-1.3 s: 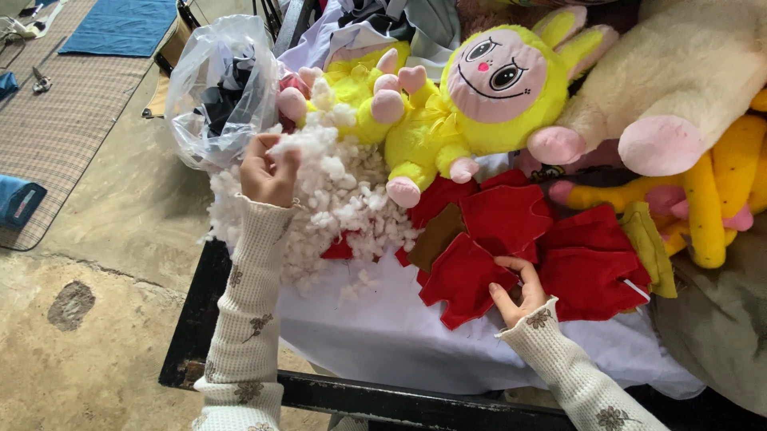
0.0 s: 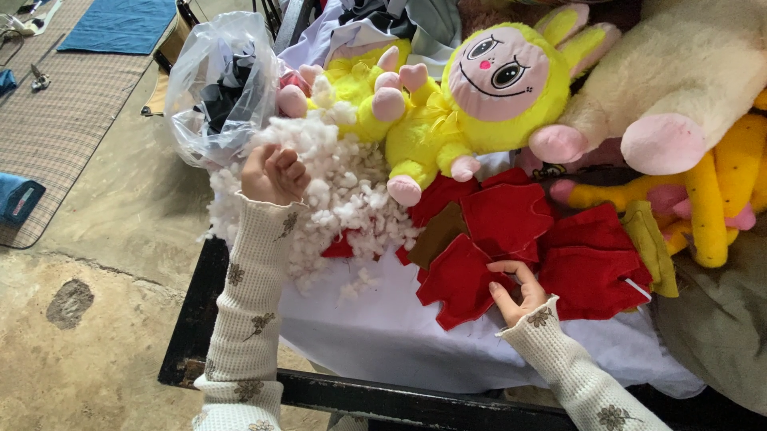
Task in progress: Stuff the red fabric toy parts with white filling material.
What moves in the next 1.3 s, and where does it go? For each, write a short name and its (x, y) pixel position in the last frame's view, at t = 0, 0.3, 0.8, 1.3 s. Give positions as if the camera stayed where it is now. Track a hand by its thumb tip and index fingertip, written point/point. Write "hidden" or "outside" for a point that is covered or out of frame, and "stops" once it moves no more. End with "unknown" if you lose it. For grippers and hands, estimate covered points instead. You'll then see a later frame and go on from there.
clump of white stuffing: (294, 146) (293, 149) (292, 176) (419, 232)
left hand: (269, 144)/(273, 159) (259, 133)/(278, 151) (290, 155)/(286, 119) (407, 246)/(435, 226)
right hand: (493, 282)/(492, 266) (493, 281)/(488, 269) (493, 281)/(489, 268) (498, 278)/(512, 249)

